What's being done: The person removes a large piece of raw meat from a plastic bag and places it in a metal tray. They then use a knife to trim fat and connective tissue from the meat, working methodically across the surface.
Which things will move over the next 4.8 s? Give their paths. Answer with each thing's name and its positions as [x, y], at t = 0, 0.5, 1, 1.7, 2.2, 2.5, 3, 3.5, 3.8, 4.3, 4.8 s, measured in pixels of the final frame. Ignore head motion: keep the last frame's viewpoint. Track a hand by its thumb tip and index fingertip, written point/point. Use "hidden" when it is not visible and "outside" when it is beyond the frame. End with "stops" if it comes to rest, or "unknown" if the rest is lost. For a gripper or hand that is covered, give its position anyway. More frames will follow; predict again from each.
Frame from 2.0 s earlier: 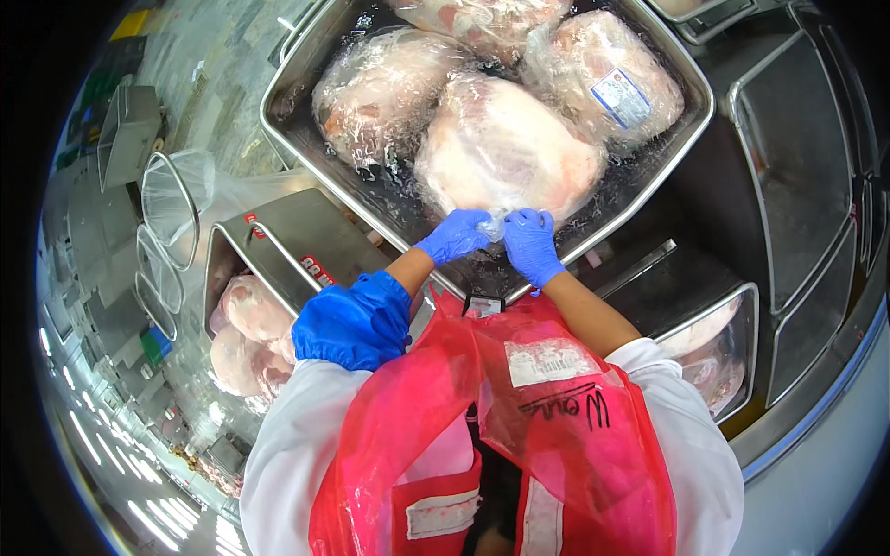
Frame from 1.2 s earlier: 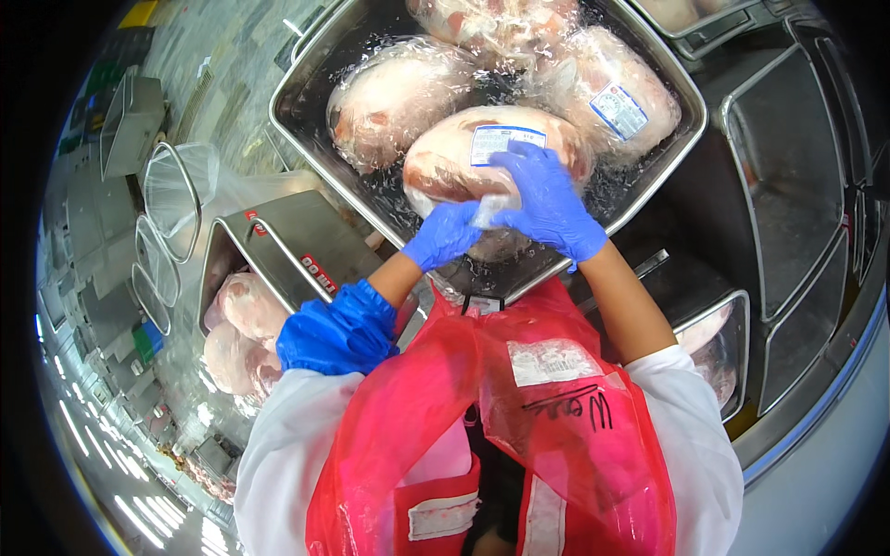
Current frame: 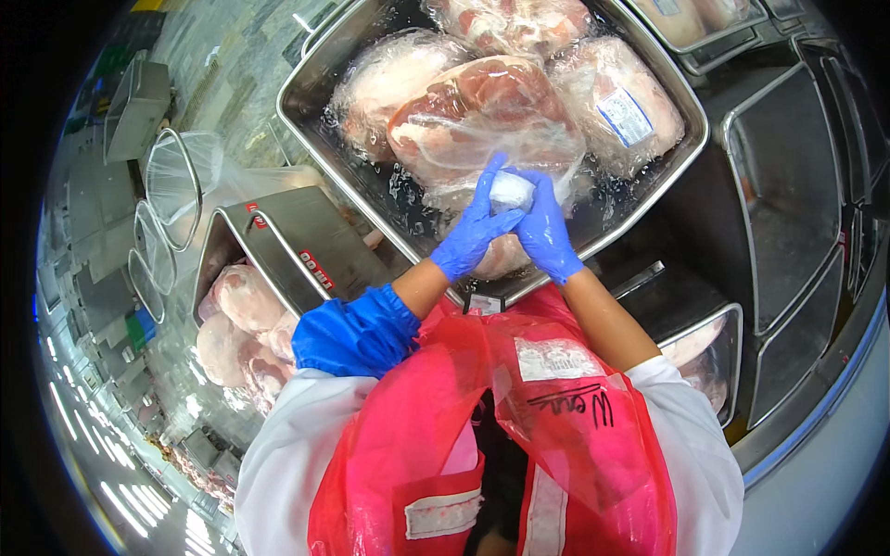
large raw pork leg: [484, 125] [481, 126] [471, 139] [453, 171] [447, 185] [440, 156] [482, 154] [467, 112] [462, 113] [437, 139] [440, 161]
clear plastic bag: [506, 183] [501, 209] [421, 209] [439, 259] [361, 249] [296, 203] [511, 233] [483, 199] [468, 210] [404, 236] [461, 259]
left hand: [518, 204]/[502, 163] [487, 217]/[494, 189] [318, 222]/[361, 197] [350, 274]/[368, 267] [238, 228]/[264, 209] [166, 240]/[172, 179] [464, 229]/[477, 193] [456, 210]/[458, 186] [429, 214]/[433, 195] [368, 221]/[362, 198] [440, 276]/[449, 247]
right hand: [503, 206]/[520, 171] [545, 213]/[517, 179] [536, 215]/[486, 170] [568, 185]/[582, 181] [525, 284]/[522, 222] [427, 235]/[429, 225] [558, 242]/[552, 233] [508, 186]/[492, 156] [498, 205]/[493, 188] [455, 240]/[452, 226] [475, 218]/[444, 201]

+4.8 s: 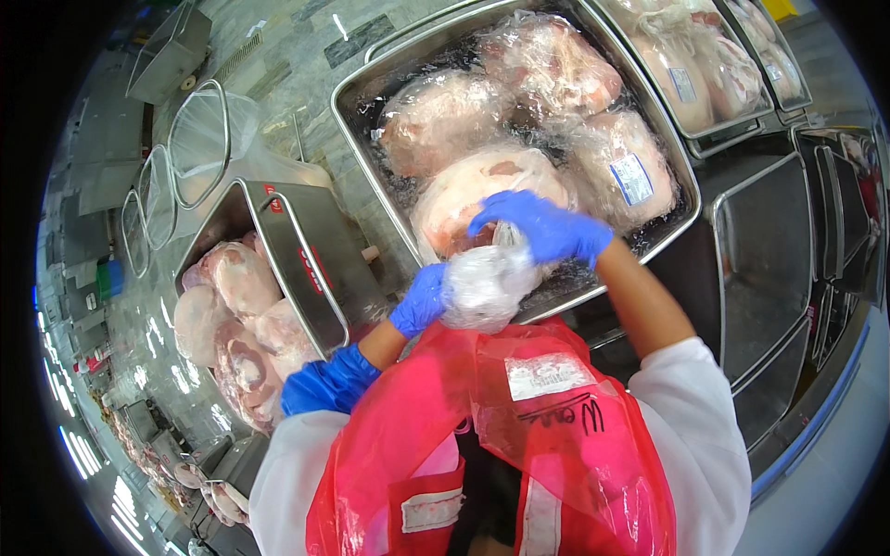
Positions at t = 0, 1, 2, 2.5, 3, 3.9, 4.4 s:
large raw pork leg: [489, 192] [514, 197] [484, 176] [528, 193] [551, 200] [508, 198] [506, 201]
clear plastic bag: [487, 281] [363, 196] [467, 263] [399, 174] [311, 113] [350, 264] [403, 276]
left hand: [464, 292]/[474, 268] [281, 193]/[270, 136] [469, 291]/[471, 262] [394, 211]/[380, 168] [313, 157]/[303, 127] [348, 287]/[344, 264] [429, 268]/[437, 249]
right hand: [508, 247]/[486, 227] [480, 328]/[493, 327] [527, 211]/[530, 209] [610, 268]/[624, 271] [618, 144]/[636, 165] [430, 166]/[431, 170] [362, 260]/[367, 252]

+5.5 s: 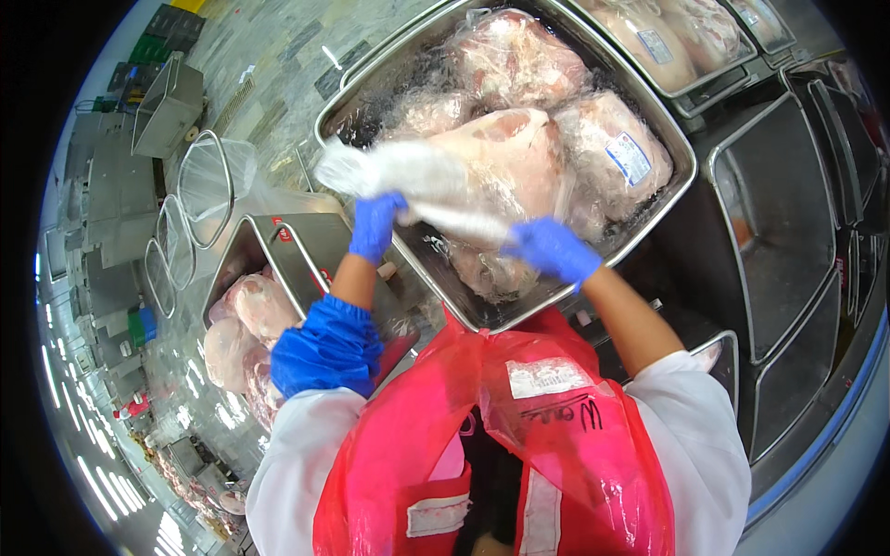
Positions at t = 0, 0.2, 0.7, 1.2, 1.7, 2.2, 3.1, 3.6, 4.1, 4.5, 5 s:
large raw pork leg: [494, 167] [490, 174] [490, 177] [501, 199] [493, 169] [486, 181] [467, 180] [468, 182] [488, 179] stops
clear plastic bag: [410, 181] [443, 262] [486, 274] [451, 187] [414, 253] [425, 258] [287, 181] [296, 178] [320, 178] [308, 215] [308, 208]
left hand: [397, 207]/[400, 201] [437, 265]/[421, 234] [470, 300]/[465, 295] [435, 215]/[441, 190] [423, 243]/[436, 221] [424, 277]/[421, 247] [229, 194]/[231, 187] [235, 189]/[239, 178] [245, 196]/[244, 191] [249, 240]/[250, 229] [249, 237]/[248, 226]
right hand: [504, 244]/[513, 238] [501, 303]/[508, 291] [527, 263]/[517, 231] [499, 246]/[506, 239] [422, 239]/[423, 218] [479, 230]/[465, 218] [476, 140]/[485, 119] [488, 154]/[487, 162] [521, 105]/[530, 83] [465, 159]/[475, 136] [519, 171]/[523, 169]

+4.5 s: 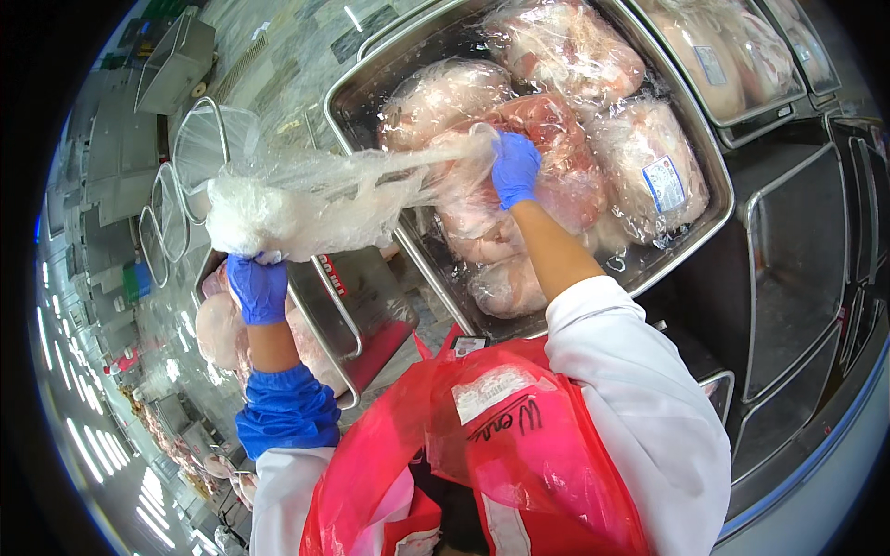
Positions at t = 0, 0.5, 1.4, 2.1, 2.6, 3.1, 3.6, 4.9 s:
large raw pork leg: [526, 178] [526, 178] [529, 190] [544, 200] [512, 185] stops
clear plastic bag: [313, 206] [313, 198] [334, 181] [361, 154] [326, 176] [324, 186] [328, 189] [343, 203]
left hand: [245, 233]/[246, 219] [245, 227]/[245, 214] [265, 209]/[269, 190] [267, 167]/[273, 158] [234, 186]/[245, 170] [253, 199]/[259, 186] [263, 206]/[264, 195] [285, 221]/[283, 203]
right hand: [494, 155]/[509, 131] [552, 177]/[556, 175] [560, 194]/[563, 197] [566, 173]/[581, 170] [580, 228]/[588, 230] [576, 195]/[579, 200] [584, 205]/[618, 194] [545, 151]/[546, 139]

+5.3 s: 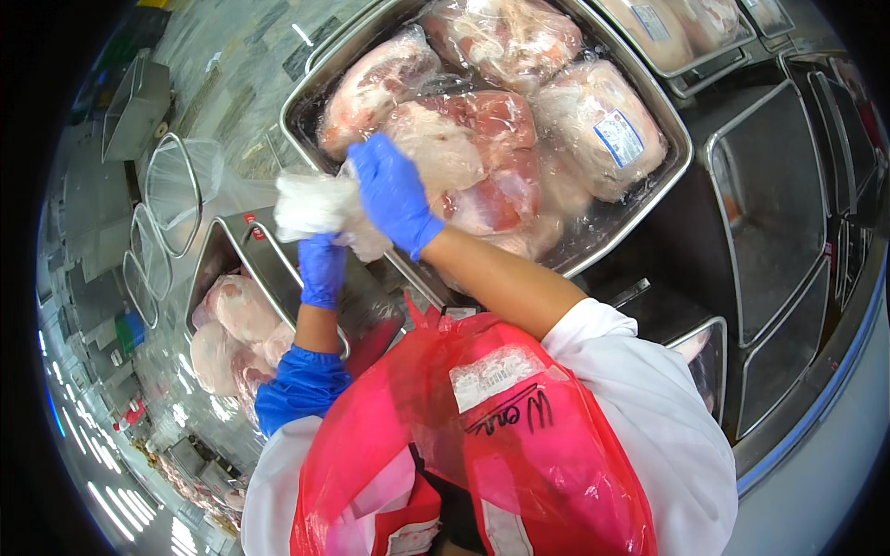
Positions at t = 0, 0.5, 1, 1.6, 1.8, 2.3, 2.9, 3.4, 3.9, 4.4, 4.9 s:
large raw pork leg: [466, 164] [466, 164] [453, 158] [459, 165] [473, 167] [465, 160] [465, 160] [465, 157] [455, 152] [458, 180] [453, 208]
clear plastic bag: [334, 206] [403, 186] [395, 229] [476, 223] [461, 220] [404, 203] [378, 161] [399, 154] [422, 171] [480, 163] [513, 146]
left hand: [335, 223]/[330, 202] [435, 238]/[429, 206] [404, 285]/[386, 246] [497, 246]/[502, 241] [447, 242]/[449, 243] [399, 223]/[396, 202] [421, 178]/[400, 146] [377, 149]/[385, 136] [406, 182]/[407, 171] [465, 209]/[422, 169] [470, 183]/[459, 156]
right hand: [352, 157]/[363, 165] [390, 242]/[389, 222] [435, 140]/[440, 135] [475, 168]/[484, 173] [527, 168]/[531, 169] [453, 188]/[448, 186] [400, 154]/[392, 141] [480, 165]/[478, 117] [447, 159]/[440, 146] [519, 169]/[522, 144] [540, 153]/[555, 119]

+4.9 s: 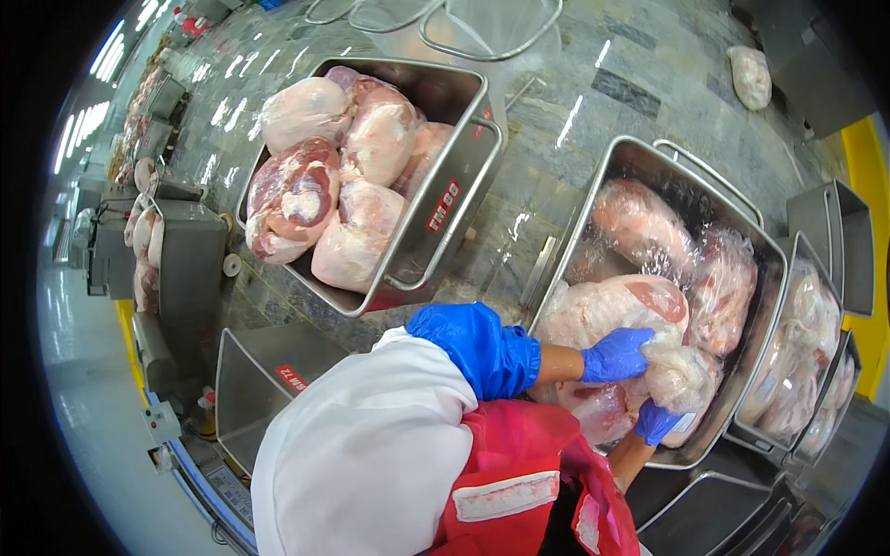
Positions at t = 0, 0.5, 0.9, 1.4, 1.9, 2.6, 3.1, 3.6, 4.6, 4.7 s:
large raw pork leg: [609, 347] [519, 270] [340, 171] [358, 145] [367, 134] [321, 110] [322, 103] stops
clear plastic bag: [674, 375] [618, 244] [353, 84] [285, 113] [302, 149] [279, 158] [263, 168] [279, 164] [309, 163] [296, 163]
left hand: [649, 366]/[661, 345] [532, 230]/[546, 200] [295, 106]/[301, 93] [264, 124]/[271, 115] [300, 238]/[293, 227] [289, 223]/[286, 216] [289, 227]/[279, 216] [259, 254]/[256, 241] [181, 224]/[185, 219] [167, 233]/[170, 229]
right hand: [668, 388]/[695, 387] [612, 269]/[642, 248] [383, 111]/[384, 86] [285, 101]/[283, 95] [307, 110]/[301, 105] [286, 126]/[280, 114] [269, 140]/[262, 127] [304, 113]/[280, 111] [314, 119]/[310, 103] [288, 119]/[287, 104]

